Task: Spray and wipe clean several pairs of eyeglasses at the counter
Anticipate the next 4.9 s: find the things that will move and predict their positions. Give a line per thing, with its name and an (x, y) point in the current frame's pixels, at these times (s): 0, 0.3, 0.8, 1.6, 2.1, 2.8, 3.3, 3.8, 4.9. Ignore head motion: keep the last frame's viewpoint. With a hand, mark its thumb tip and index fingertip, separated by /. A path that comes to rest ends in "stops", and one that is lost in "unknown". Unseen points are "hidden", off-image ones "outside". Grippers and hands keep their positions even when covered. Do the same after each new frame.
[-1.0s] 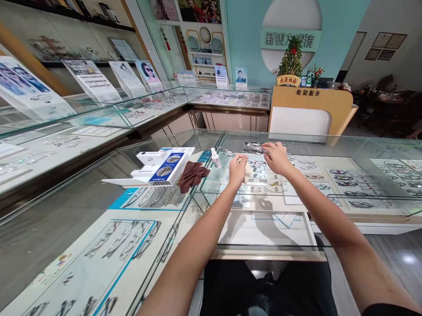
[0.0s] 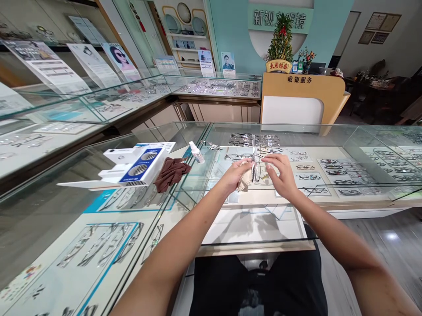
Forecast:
thin metal half-rim eyeglasses: (255, 163) (259, 167) (263, 163) (265, 162) (270, 161) (275, 154) (285, 147) (282, 152) (269, 161)
beige cleaning cloth: (246, 179) (251, 178) (240, 163) (233, 160) (257, 175) (253, 172) (231, 169) (209, 166) (209, 166)
small white spray bottle: (196, 153) (196, 153) (196, 153) (196, 153) (196, 153) (196, 153) (196, 153) (197, 150) (236, 162)
left hand: (258, 162)/(252, 164) (263, 167)/(255, 170) (248, 161)/(248, 162) (240, 155)/(240, 153) (265, 173)/(264, 170) (263, 173)/(258, 165) (220, 157)/(215, 155) (205, 152)/(197, 148) (219, 142)/(239, 166)
right hand: (267, 164)/(257, 161) (263, 162)/(263, 167) (266, 162)/(266, 167) (269, 159)/(272, 165) (276, 158)/(275, 163) (280, 154)/(281, 157) (285, 151)/(286, 153) (279, 154)/(283, 156) (267, 163)/(269, 167)

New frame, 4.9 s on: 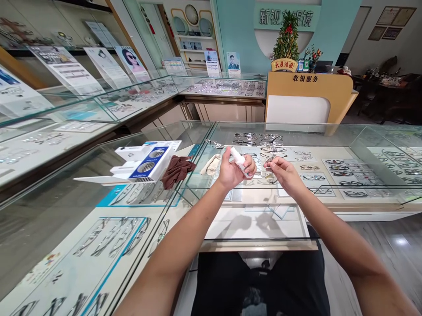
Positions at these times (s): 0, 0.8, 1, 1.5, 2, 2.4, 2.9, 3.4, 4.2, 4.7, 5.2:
beige cleaning cloth: (212, 164) (212, 164) (212, 164) (212, 164) (212, 164) (212, 164) (219, 160) (217, 158) (260, 171) (274, 182) (274, 183)
small white spray bottle: (239, 161) (251, 165) (258, 172) (196, 140) (200, 149) (196, 147) (203, 151) stops
left hand: (223, 141)/(243, 165) (258, 159)/(251, 168) (269, 172)/(257, 174) (204, 140)/(200, 140) (207, 153)/(205, 151) (201, 141)/(198, 140) (217, 166)/(214, 162) (207, 143)/(208, 150) (252, 154)/(247, 161) (266, 167)/(264, 169) (274, 171)/(267, 167)

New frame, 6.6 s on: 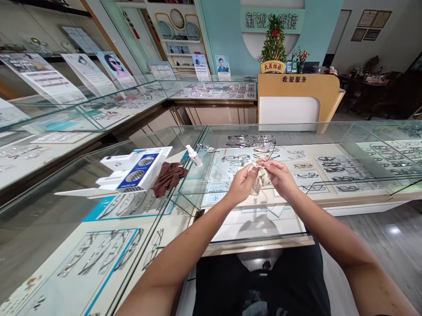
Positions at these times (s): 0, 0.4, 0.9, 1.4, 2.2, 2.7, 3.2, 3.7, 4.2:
thin metal half-rim eyeglasses: (268, 158) (267, 159) (274, 154) (259, 169) (261, 170) (257, 184) (265, 161) (247, 134) (247, 136)
beige cleaning cloth: (261, 178) (258, 176) (255, 168) (252, 169) (251, 170) (250, 173) (238, 169) (213, 151) (223, 139)
left hand: (259, 166)/(263, 169) (262, 169)/(261, 173) (247, 160)/(256, 164) (246, 158)/(253, 166) (250, 162)/(254, 166) (247, 157)/(246, 171) (241, 161)/(241, 169) (236, 144)/(220, 132) (263, 152)/(251, 117)
right hand: (262, 163)/(260, 165) (263, 164)/(260, 166) (274, 155)/(270, 160) (255, 171)/(256, 178) (257, 171)/(258, 179) (250, 181)/(249, 187) (267, 160)/(266, 168) (254, 132)/(261, 146) (264, 133)/(271, 153)

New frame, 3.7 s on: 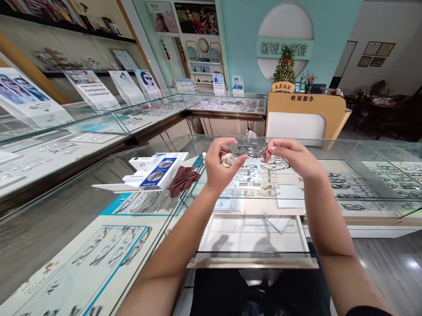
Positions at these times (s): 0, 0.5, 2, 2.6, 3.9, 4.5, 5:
thin metal half-rim eyeglasses: (258, 147) (259, 150) (266, 126) (262, 125) (255, 126) (259, 122) (263, 120)
beige cleaning cloth: (227, 160) (239, 151) (215, 140) (213, 140) (212, 144) (211, 138) (215, 135)
left hand: (247, 155)/(234, 144) (271, 164)/(263, 134) (247, 141)/(230, 119) (246, 138)/(227, 117) (247, 139)/(221, 114) (243, 135)/(222, 113) (245, 134)/(227, 111)
right hand: (264, 147)/(269, 159) (273, 149)/(278, 165) (286, 135)/(304, 118) (287, 134)/(298, 120) (277, 137)/(280, 124) (282, 132)/(289, 114) (284, 134)/(294, 109)

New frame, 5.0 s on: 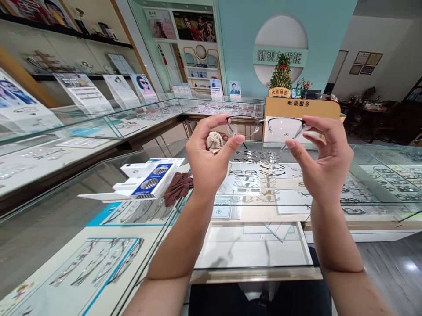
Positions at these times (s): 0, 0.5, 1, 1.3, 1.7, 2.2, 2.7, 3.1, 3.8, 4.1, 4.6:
thin metal half-rim eyeglasses: (265, 126) (264, 127) (257, 127) (255, 127) (259, 130) (260, 132) (261, 132) (262, 134) (260, 133) (268, 140) (264, 140)
beige cleaning cloth: (215, 141) (218, 143) (210, 150) (210, 152) (213, 154) (217, 154) (219, 152) (221, 152) (225, 148) (240, 168) (241, 174)
left hand: (246, 140)/(228, 117) (252, 144)/(226, 111) (244, 142)/(209, 110) (245, 147)/(209, 115) (250, 150)/(213, 116) (249, 147)/(211, 115) (252, 147)/(215, 113) (255, 148)/(221, 118) (249, 137)/(224, 114) (251, 129)/(253, 132) (257, 141)/(257, 151)
right hand: (287, 140)/(297, 115) (282, 149)/(294, 118) (283, 145)/(296, 117) (283, 140)/(291, 113) (307, 130)/(296, 114) (305, 130)/(297, 124) (305, 128)/(296, 127) (303, 125)/(295, 130) (294, 126)/(288, 132) (268, 150)/(268, 132) (262, 151)/(264, 143)

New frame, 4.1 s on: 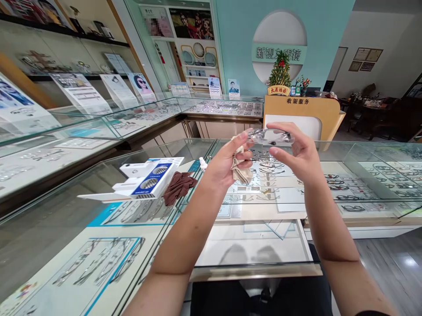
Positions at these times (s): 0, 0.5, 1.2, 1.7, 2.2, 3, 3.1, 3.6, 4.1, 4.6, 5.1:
thin metal half-rim eyeglasses: (266, 138) (263, 138) (249, 156) hidden hidden hidden hidden hidden hidden hidden hidden
beige cleaning cloth: (239, 167) (241, 172) (228, 187) (229, 188) (229, 187) (235, 191) (239, 192) (244, 182) (246, 183) (235, 175) (236, 178)
black round-frame eyeglasses: hidden hidden hidden hidden hidden (255, 162) (257, 171) (257, 176) (258, 179) (264, 180) (266, 173)
left hand: (249, 127)/(252, 130) (256, 139)/(256, 150) (232, 166)/(229, 170) (232, 166)/(230, 171) (233, 166)/(232, 172) (245, 167)/(243, 173) (251, 166)/(250, 173) (261, 177)/(254, 180) (262, 179)/(255, 184) (242, 171)/(244, 171) (244, 172)/(243, 169)
right hand: (267, 148)/(267, 129) (261, 149)/(263, 141) (247, 161)/(248, 161) (246, 169)/(247, 166) (249, 159)/(247, 159) (261, 165)/(253, 164) (264, 173)/(254, 173) (261, 176)/(260, 178) (259, 179)/(262, 181) (266, 180)/(267, 180) (267, 172)/(272, 174)

